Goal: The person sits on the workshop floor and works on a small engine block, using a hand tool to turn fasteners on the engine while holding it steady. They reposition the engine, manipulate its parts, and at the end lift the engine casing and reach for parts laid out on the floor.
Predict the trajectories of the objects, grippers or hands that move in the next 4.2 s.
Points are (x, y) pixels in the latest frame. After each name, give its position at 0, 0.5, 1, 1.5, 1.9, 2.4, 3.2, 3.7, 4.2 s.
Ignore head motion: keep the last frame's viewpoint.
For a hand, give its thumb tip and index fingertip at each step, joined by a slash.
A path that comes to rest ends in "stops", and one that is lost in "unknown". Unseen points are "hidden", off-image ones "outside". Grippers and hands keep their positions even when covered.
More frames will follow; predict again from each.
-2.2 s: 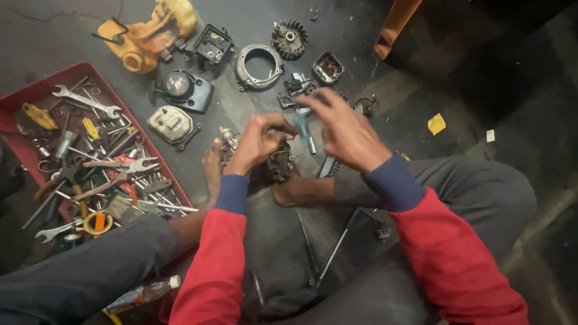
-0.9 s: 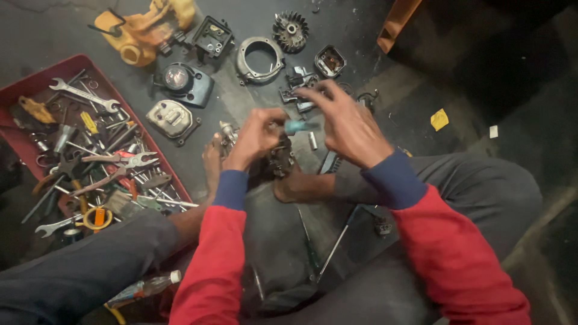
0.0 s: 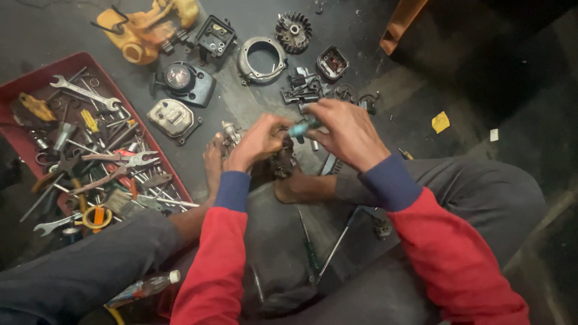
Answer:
teal T-handle wrench: (302, 128) (306, 125) (308, 127) (308, 131) (303, 132) (307, 125) (292, 114) (282, 116) (299, 102)
left hand: (283, 134)/(290, 120) (276, 144)/(265, 125) (281, 149)/(267, 128) (281, 150)/(267, 132) (280, 151)/(264, 128) (282, 147)/(268, 128) (276, 138)/(266, 126) (278, 142)/(265, 127) (274, 132)/(264, 122)
right hand: (309, 135)/(302, 104) (297, 133)/(301, 115) (301, 129)/(301, 120) (305, 116)/(302, 112) (301, 145)/(302, 117) (302, 123)/(300, 119) (285, 118)/(281, 104) (283, 117)/(280, 103) (292, 113)/(291, 100)

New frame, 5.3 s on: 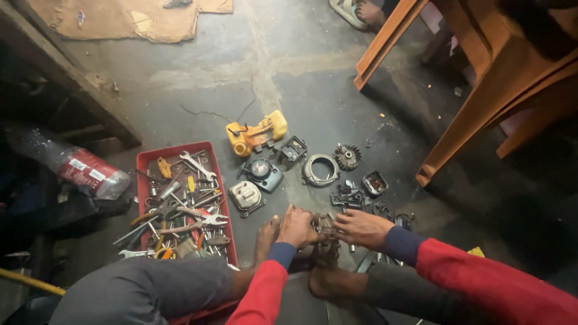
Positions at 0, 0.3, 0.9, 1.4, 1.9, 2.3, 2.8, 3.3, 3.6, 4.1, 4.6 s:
teal T-handle wrench: hidden hidden hidden hidden (344, 257) (342, 258) (326, 236) (331, 241) (336, 244) stops
small metal engine block: (317, 237) (318, 235) (315, 239) (313, 243) stops
left hand: (326, 235)/(318, 221) (323, 235)/(316, 222) (323, 244)/(313, 229) (318, 249)/(313, 224) (299, 259)/(312, 228) (301, 259)/(311, 227) (302, 256)/(314, 225) (329, 255)/(330, 241) (319, 249)/(325, 238) (323, 249)/(321, 237) (325, 251)/(327, 238)
right hand: (350, 241)/(336, 228) (348, 233)/(340, 221) (336, 234)/(339, 226) (348, 241)/(346, 233) (344, 265)/(338, 250) (341, 264)/(335, 249) (325, 262)/(325, 242) (338, 225)/(342, 230) (360, 250)/(344, 224) (349, 234)/(358, 242) (339, 242)/(351, 248)

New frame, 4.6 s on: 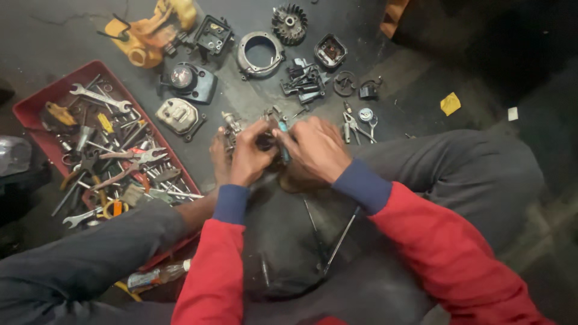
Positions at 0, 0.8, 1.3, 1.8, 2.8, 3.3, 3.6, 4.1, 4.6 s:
teal T-handle wrench: (284, 141) (283, 148) (283, 130) (273, 137) (275, 132) (285, 133) (286, 133) (281, 144) (284, 135)
left hand: (276, 146)/(274, 132) (279, 146)/(274, 140) (278, 148)/(276, 134) (265, 154)/(272, 142) (275, 144)/(270, 135) stops
right hand: (281, 134)/(298, 137) (295, 128)/(289, 100) (283, 140)/(282, 110) (293, 147)/(276, 124) (285, 142)/(291, 134) (289, 139)/(286, 116) (294, 139)/(300, 135) (291, 145)/(287, 126) (290, 139)/(286, 123)

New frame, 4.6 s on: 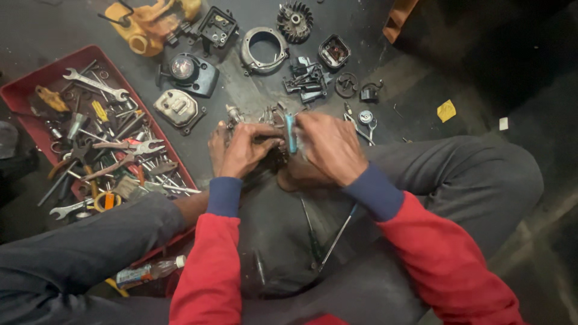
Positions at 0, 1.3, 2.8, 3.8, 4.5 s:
teal T-handle wrench: (291, 134) (286, 129) (275, 135) hidden hidden
left hand: (277, 140)/(274, 129) (276, 140)/(276, 130) (261, 119)/(228, 107) (247, 119)/(232, 118) (248, 123)/(233, 120)
right hand: (298, 138)/(295, 122) (299, 141)/(295, 123) (296, 154)/(269, 136) (268, 155)/(257, 145) (269, 152)/(263, 134)

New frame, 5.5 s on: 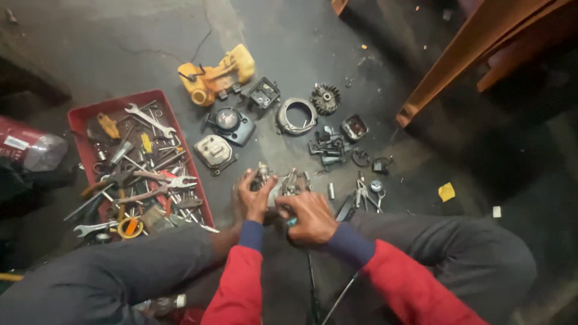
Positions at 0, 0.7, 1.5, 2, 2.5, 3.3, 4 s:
teal T-handle wrench: (292, 221) (321, 212) (326, 209) (319, 218) (327, 195) (327, 210) (322, 215)
right hand: (291, 225)/(287, 214) (337, 223)/(318, 205) (343, 219)/(325, 201) (334, 227)/(319, 207) (325, 207)/(323, 193) (326, 212)/(321, 201) (327, 213)/(324, 200)

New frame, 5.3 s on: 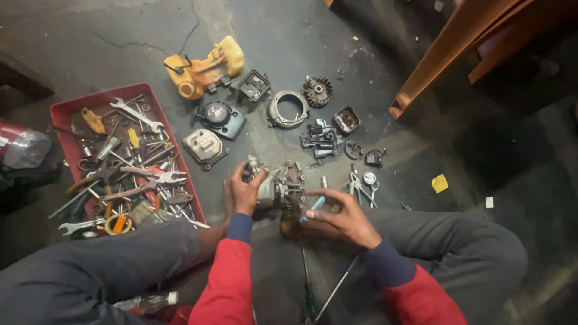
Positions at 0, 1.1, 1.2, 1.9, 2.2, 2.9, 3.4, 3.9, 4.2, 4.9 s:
teal T-handle wrench: (312, 209) (313, 204) (310, 203) (312, 205) (314, 204) (321, 199) (313, 202) stops
right hand: (310, 208)/(310, 189) (317, 204)/(313, 186) (315, 203)/(317, 185) (310, 205)/(309, 188) (311, 208)/(310, 191) (314, 202)/(316, 184) (311, 205)/(310, 189) (315, 198)/(321, 181) (307, 203)/(311, 189) (311, 201)/(314, 186)

